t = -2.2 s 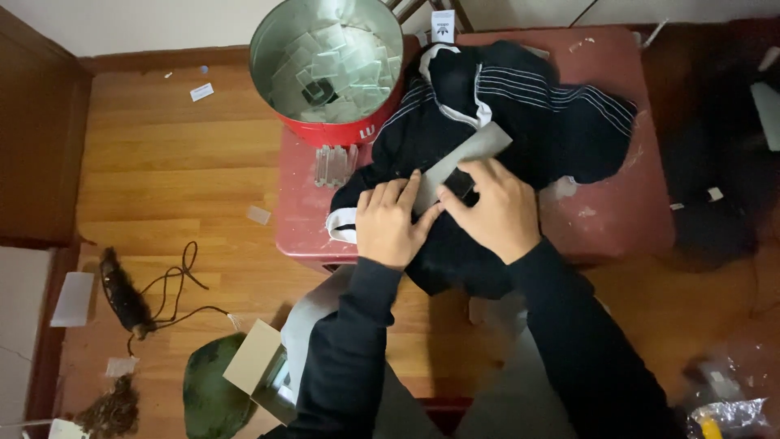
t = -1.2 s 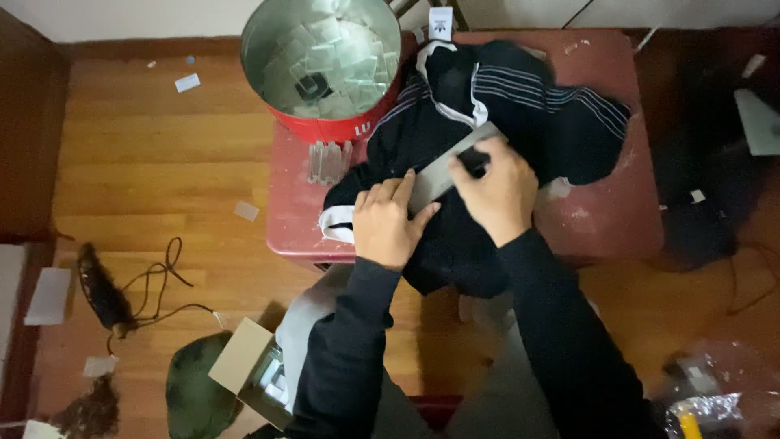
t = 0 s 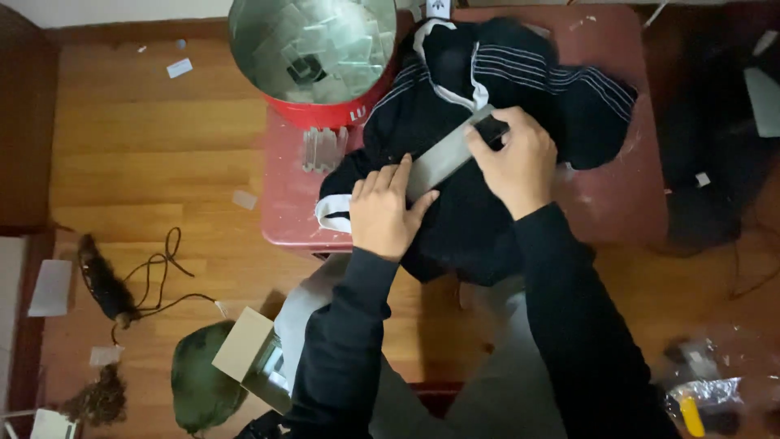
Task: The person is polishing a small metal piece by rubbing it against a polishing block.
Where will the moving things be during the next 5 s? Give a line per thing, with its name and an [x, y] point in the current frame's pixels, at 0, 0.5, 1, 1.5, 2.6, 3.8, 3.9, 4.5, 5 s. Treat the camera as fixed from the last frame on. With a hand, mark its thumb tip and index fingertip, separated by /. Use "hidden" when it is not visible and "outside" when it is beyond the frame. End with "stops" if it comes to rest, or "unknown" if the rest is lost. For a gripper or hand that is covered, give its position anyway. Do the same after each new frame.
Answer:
small dark square piece: [490, 128] [464, 153] [459, 157] [475, 136] [452, 162] [466, 143] [447, 163] [451, 160] [473, 134]
right hand: [467, 130]/[495, 116] [439, 157]/[466, 139] [432, 160]/[459, 144] [449, 137]/[477, 123] [426, 165]/[454, 148] [440, 146]/[465, 130] [423, 168]/[449, 148] [423, 166]/[451, 146] [446, 137]/[475, 124]

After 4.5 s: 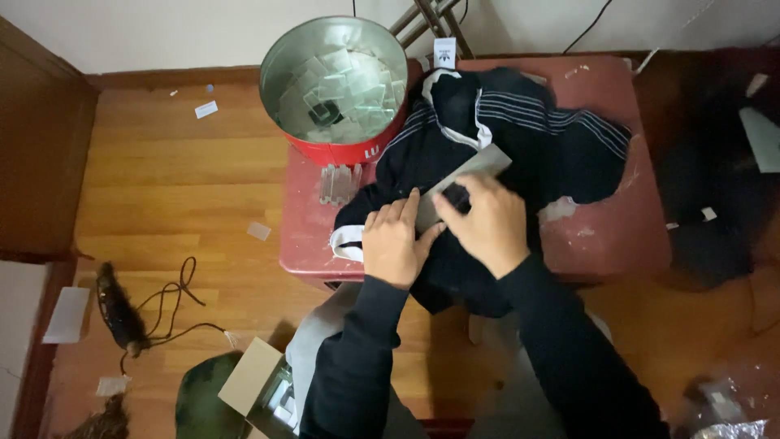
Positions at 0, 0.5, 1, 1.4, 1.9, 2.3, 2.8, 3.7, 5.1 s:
small dark square piece: [456, 195] [476, 172] [456, 192] [472, 175] [459, 192] [471, 176] [463, 187] [457, 192] [470, 175]
right hand: [430, 200]/[456, 182] [451, 174]/[478, 162] [435, 199]/[457, 182] [445, 181]/[473, 167] [432, 197]/[459, 182] [442, 179]/[469, 166] [437, 191]/[465, 177] [431, 201]/[458, 183] [446, 177]/[475, 166]

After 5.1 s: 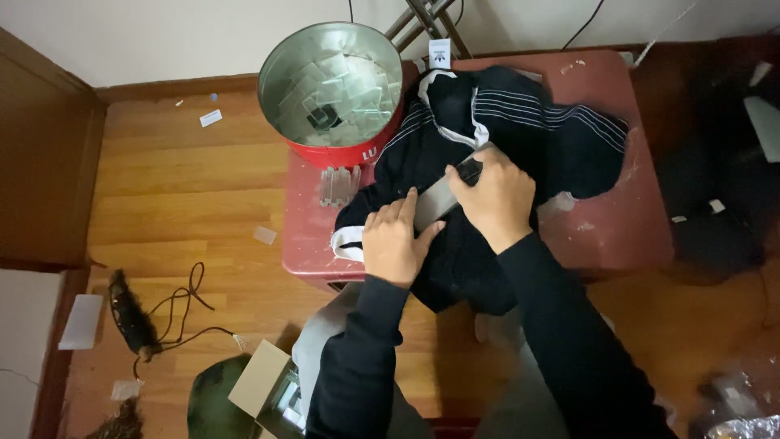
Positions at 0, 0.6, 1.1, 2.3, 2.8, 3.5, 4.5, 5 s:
small dark square piece: [469, 171] [472, 173] [450, 193] [454, 189] [444, 202] [450, 194] [472, 173] [449, 198]
right hand: [446, 173]/[475, 162] [449, 176]/[479, 165] [427, 200]/[453, 183] [432, 192]/[459, 182] [421, 207]/[448, 193] [432, 196]/[459, 181] [447, 177]/[477, 165] [423, 204]/[451, 189]

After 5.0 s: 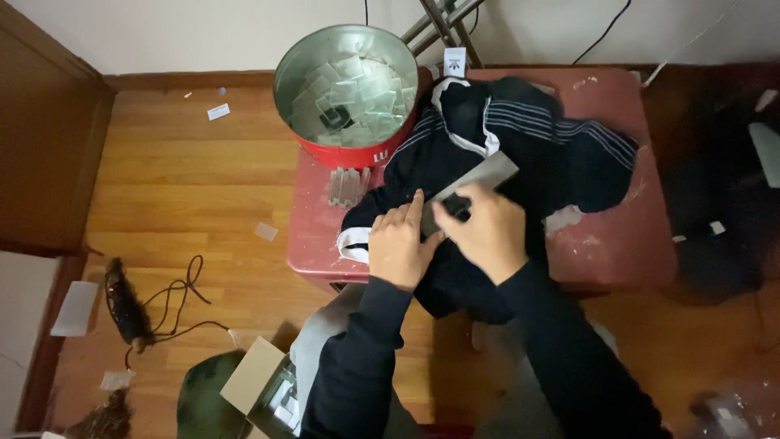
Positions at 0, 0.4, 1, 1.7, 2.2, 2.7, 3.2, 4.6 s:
small dark square piece: [456, 205] [466, 194] [465, 198] [468, 190] [451, 205] [473, 182] [459, 200] [456, 197]
right hand: [431, 210]/[459, 196] [445, 195]/[473, 186] [441, 205]/[469, 190] [445, 195]/[474, 186] [427, 209]/[456, 194] [449, 183]/[479, 175] [435, 205]/[462, 193] [435, 197]/[460, 191]

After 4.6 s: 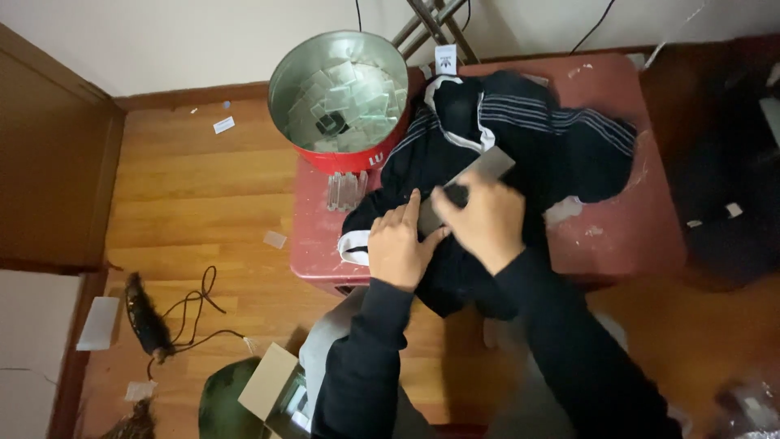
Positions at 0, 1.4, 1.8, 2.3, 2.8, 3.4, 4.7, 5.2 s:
small dark square piece: [456, 194] [475, 179] [459, 191] [472, 179] [452, 202] [446, 203] [453, 197] [458, 191]
right hand: [435, 195]/[460, 187] [455, 181]/[485, 171] [438, 194]/[464, 189] [451, 179]/[480, 173] [433, 210]/[457, 193] [428, 209]/[456, 196] [429, 203]/[459, 193] [438, 192]/[463, 186]

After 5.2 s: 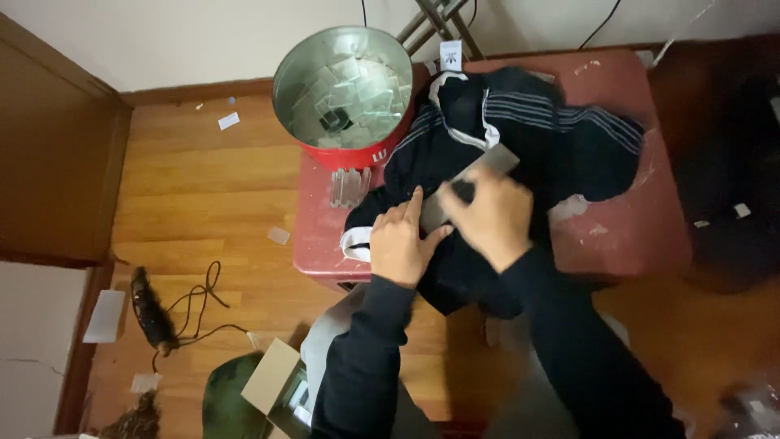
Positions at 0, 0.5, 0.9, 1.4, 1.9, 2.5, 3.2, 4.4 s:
small dark square piece: [463, 190] [473, 182] [477, 173] [466, 190] [456, 202] [455, 206] [457, 205] [473, 186]
right hand: [443, 191]/[468, 185] [452, 184]/[481, 173] [455, 174]/[485, 165] [442, 192]/[473, 186] [432, 209]/[461, 194] [437, 212]/[463, 198] [435, 213]/[464, 195] [450, 187]/[480, 175]

